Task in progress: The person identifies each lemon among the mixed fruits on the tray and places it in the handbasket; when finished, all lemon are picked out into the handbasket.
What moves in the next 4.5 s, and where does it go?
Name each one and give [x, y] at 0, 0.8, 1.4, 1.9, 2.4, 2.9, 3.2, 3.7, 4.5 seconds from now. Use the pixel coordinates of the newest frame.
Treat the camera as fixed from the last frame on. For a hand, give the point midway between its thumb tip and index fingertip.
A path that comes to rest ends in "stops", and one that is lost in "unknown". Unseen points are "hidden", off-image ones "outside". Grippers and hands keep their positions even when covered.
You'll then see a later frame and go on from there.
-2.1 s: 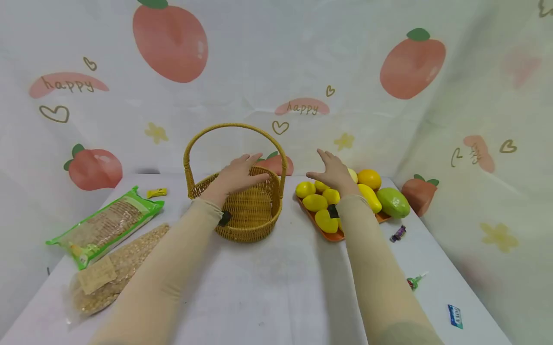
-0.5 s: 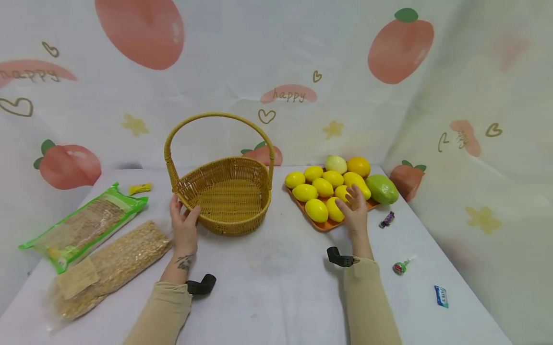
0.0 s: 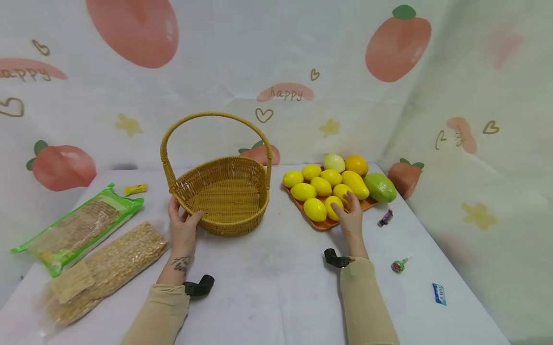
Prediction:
yellow lemon: [334, 207] [333, 206] [334, 206] [337, 201] [314, 196] [239, 187] [209, 187] [207, 208] [231, 211]
right hand: [339, 197] [332, 206] [334, 205] [337, 200] [310, 194] [235, 187] [203, 187] [202, 197] [304, 179]

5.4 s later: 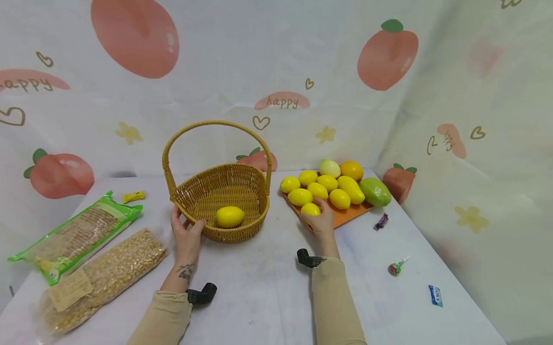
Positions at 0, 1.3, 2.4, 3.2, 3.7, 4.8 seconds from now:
yellow lemon: [310, 212] [229, 218] [235, 222] stops
yellow lemon: [340, 198] [340, 198] [340, 198] [336, 197] [336, 198] [254, 197]
right hand: [305, 207] [225, 205] [335, 183] [334, 193] [334, 195] [248, 194]

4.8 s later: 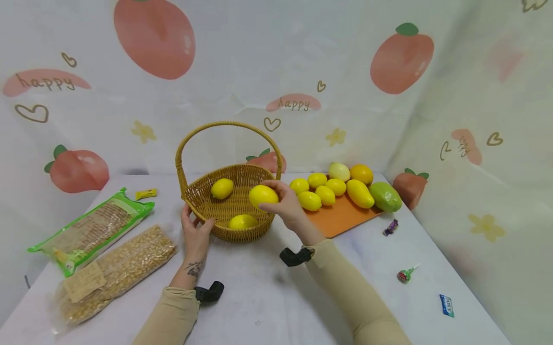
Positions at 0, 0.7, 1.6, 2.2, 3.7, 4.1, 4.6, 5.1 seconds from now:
yellow lemon: [264, 197] [224, 208] [208, 205] stops
yellow lemon: [309, 200] [309, 200] [309, 200] [308, 201] [270, 210] [237, 204] [226, 216] [226, 216]
right hand: [257, 195] [216, 188] [305, 193] [304, 196] [266, 208] [232, 203] [247, 196] [304, 184]

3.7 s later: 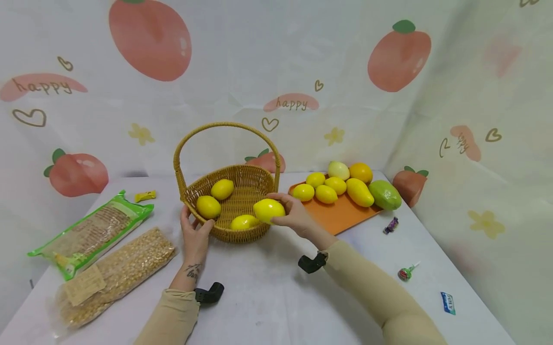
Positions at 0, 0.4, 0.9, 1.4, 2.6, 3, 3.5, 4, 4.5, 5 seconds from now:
yellow lemon: [269, 210] [236, 205] [225, 217] stops
yellow lemon: [326, 194] [326, 194] [326, 194] hidden [323, 196] [325, 194] [292, 208] [233, 185] [227, 195] [252, 194]
right hand: [265, 208] [231, 204] [246, 197] [303, 184] [318, 193] [320, 192] [283, 205] [224, 183] [219, 178] [255, 195]

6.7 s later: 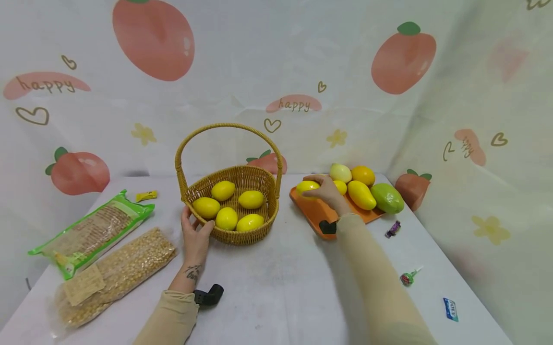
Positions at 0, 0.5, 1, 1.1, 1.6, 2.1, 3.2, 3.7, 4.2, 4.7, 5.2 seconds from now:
yellow lemon: [308, 188] [291, 208] [244, 204] [242, 203] [239, 199] stops
yellow lemon: [340, 187] [340, 187] [340, 187] [340, 187] [340, 187] [340, 187] [326, 192] [322, 180] [309, 174] [260, 202] [246, 205]
right hand: [300, 187] [281, 208] [233, 206] [232, 202] [258, 196] [315, 175] [324, 191] [318, 178] [305, 172] [256, 201] [246, 194]

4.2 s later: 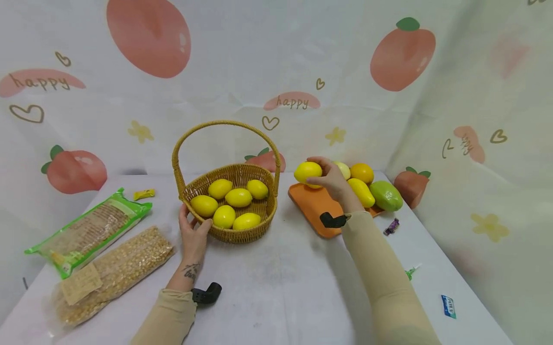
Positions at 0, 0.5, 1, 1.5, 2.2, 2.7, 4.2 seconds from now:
yellow lemon: [308, 172] [258, 200] [244, 203] [253, 207] [253, 207] [253, 207] hidden
yellow lemon: [316, 180] [316, 180] [316, 180] [316, 180] [315, 180] [311, 182] [249, 200]
right hand: [304, 170] [254, 200] [243, 193] [296, 188] [315, 174] [305, 180] [243, 197]

